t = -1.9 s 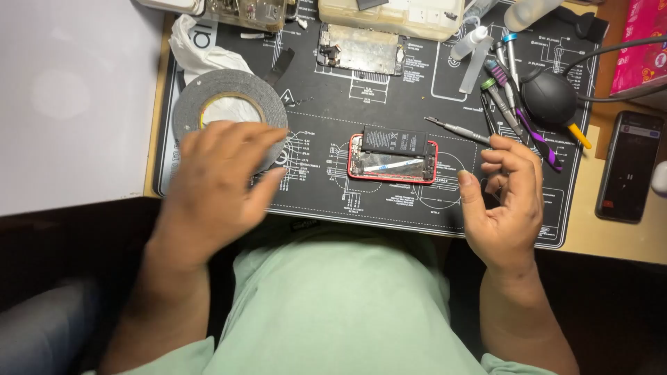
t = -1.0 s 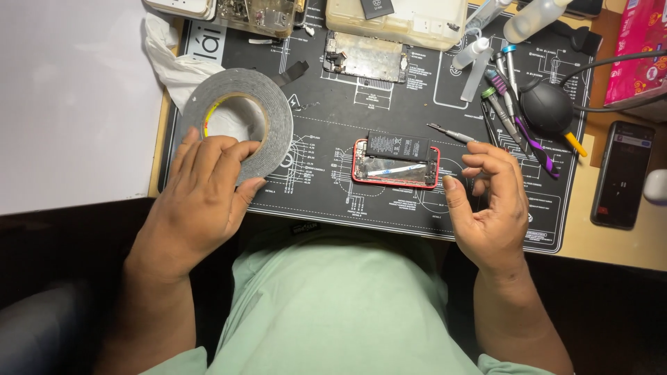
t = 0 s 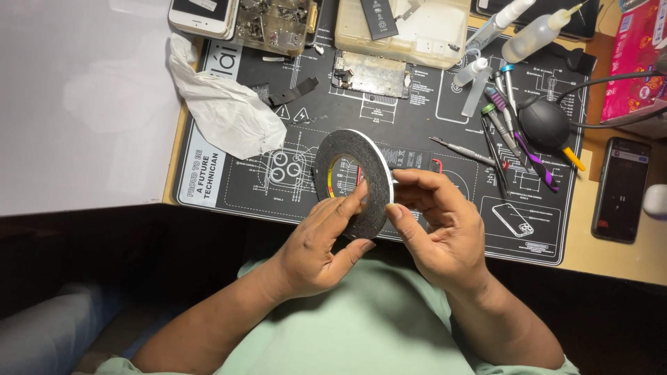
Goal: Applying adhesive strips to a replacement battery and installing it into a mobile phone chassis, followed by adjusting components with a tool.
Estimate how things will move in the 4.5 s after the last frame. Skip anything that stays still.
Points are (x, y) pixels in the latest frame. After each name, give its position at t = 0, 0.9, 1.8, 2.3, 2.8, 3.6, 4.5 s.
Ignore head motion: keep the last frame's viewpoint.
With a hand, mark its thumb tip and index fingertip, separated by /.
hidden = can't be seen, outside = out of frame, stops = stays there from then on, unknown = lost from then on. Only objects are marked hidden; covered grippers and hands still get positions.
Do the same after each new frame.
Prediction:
grey adhesive tape roll: (353, 183) (339, 176) (333, 182) (340, 180) (323, 166) (264, 152) (264, 152)
thin white adhesive strip: hidden hidden (381, 191) (396, 190) (441, 229) (432, 193) (409, 213)
left hand: (369, 243)/(364, 183) (354, 226)/(359, 174) (355, 215)/(362, 189) (376, 205)/(379, 190) (351, 194)/(350, 179) (418, 221)/(430, 203) (392, 215)/(392, 212)
right hand: (398, 207)/(402, 173) (414, 199)/(428, 190) (370, 206)/(373, 201) (383, 199)/(389, 206) (426, 236)/(430, 238) (497, 224)/(438, 183) (420, 217)/(424, 210)

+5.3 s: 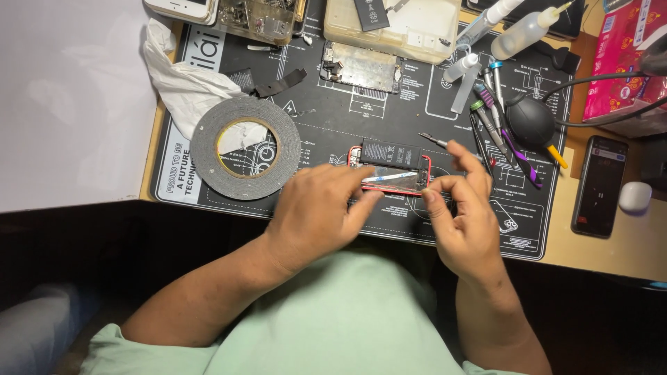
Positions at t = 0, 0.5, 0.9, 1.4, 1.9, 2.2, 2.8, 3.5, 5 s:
grey adhesive tape roll: (246, 148) (246, 148) (246, 148) (246, 148) (246, 148) (246, 148) (246, 148) (276, 152) (313, 164)
left hand: (374, 194)/(376, 172) (378, 190)/(385, 181) (384, 190)/(388, 182) (385, 188)/(379, 191) (385, 188)/(377, 188) (384, 190)/(378, 189) (343, 187)/(350, 160) (302, 209)/(301, 160) (340, 210)/(353, 181)
right hand: (428, 193)/(430, 198) (411, 185)/(415, 193) (411, 182)/(416, 188) (414, 178)/(427, 182) (430, 197)/(415, 182) (424, 190)/(409, 184) (445, 188)/(430, 173) (380, 205)/(383, 184) (371, 192)/(411, 173)

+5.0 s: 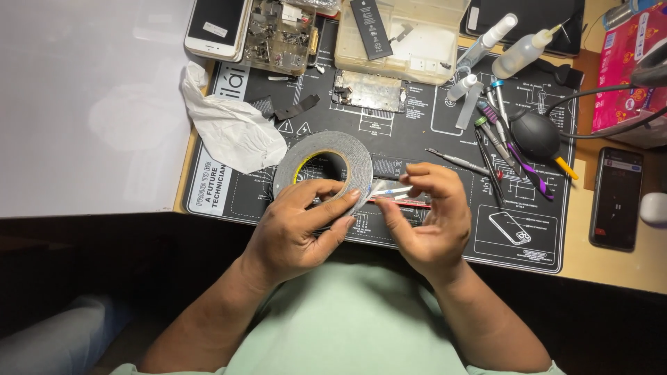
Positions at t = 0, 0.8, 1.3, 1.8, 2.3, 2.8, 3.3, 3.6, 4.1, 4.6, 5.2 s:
grey adhesive tape roll: (323, 175) (322, 184) (286, 166) (260, 160) stops
thin white adhesive strip: (375, 192) (369, 199) (419, 207) (412, 195) (404, 200) (401, 190) (403, 186) (390, 187) (389, 184) (390, 185) (394, 182)
left hand: (349, 217)/(359, 190) (347, 219)/(357, 201) (312, 205)/(327, 181) (369, 221)/(377, 204) (383, 203)/(387, 212) (382, 190)/(387, 194) (357, 174)/(362, 138) (363, 188)/(369, 174) (374, 198)/(376, 189) stops
right hand: (377, 200)/(413, 181) (359, 214)/(356, 225) (415, 205)/(416, 207) (465, 224)/(424, 184) (468, 219)/(452, 185) (414, 186)/(418, 183) (428, 190)/(431, 194) (409, 183)/(412, 188) (406, 183)/(409, 190) (405, 182)/(412, 186) (432, 179)/(441, 174)

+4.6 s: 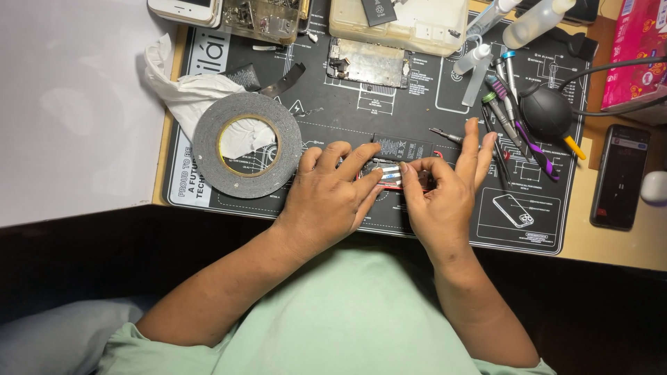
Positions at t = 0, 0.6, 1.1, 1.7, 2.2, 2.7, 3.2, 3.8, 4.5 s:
black tweezers: (496, 147) (496, 147) (496, 147) (496, 147) (496, 147) (496, 147) (496, 147) (496, 147) (482, 144)
left hand: (378, 183)/(375, 173) (378, 182)/(377, 173) (403, 191)/(402, 170) (403, 194)/(393, 174) (381, 195)/(366, 178) (378, 195)/(368, 177) (382, 189)/(384, 125) (377, 158)/(379, 137) (370, 193)/(371, 115)
right hand: (406, 167)/(413, 171) (436, 163)/(446, 158) (439, 174)/(437, 165) (436, 170)/(439, 165) (435, 173)/(439, 168) (448, 170)/(451, 160) (534, 222)/(612, 245) (434, 156)/(431, 138) (493, 165)/(500, 156)

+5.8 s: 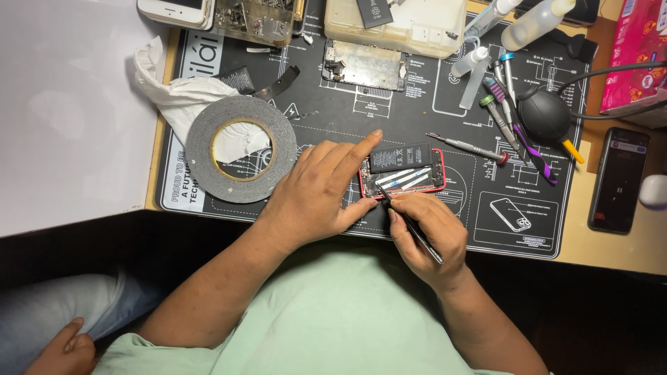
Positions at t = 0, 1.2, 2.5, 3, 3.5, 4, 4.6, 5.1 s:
black tweezers: (411, 225) (496, 212) (426, 223) (426, 224) (424, 224) (424, 223) stops
right hand: (396, 212)/(393, 206) (484, 191)/(483, 181) (415, 216)/(414, 211) (417, 212)/(410, 217) (417, 213)/(409, 217) (417, 213)/(410, 216) (428, 210)/(419, 211) (424, 211)/(416, 213)

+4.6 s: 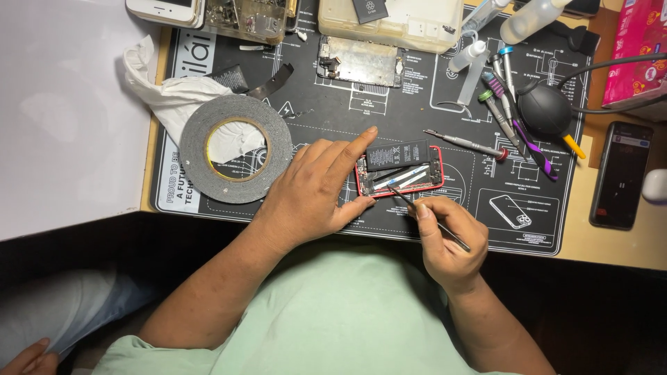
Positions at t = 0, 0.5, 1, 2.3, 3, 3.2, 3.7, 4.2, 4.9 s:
black tweezers: (430, 219) (426, 221) (443, 216) (462, 208) (460, 215) (455, 213) (473, 209) (420, 224) (420, 221)
right hand: (425, 208)/(416, 210) (422, 210)/(413, 212) (441, 202)/(433, 205) (460, 191)/(451, 192) (453, 199)/(441, 201) (450, 199)/(439, 201) (468, 193)/(457, 193) (409, 220)/(412, 213) (409, 214)/(411, 209)

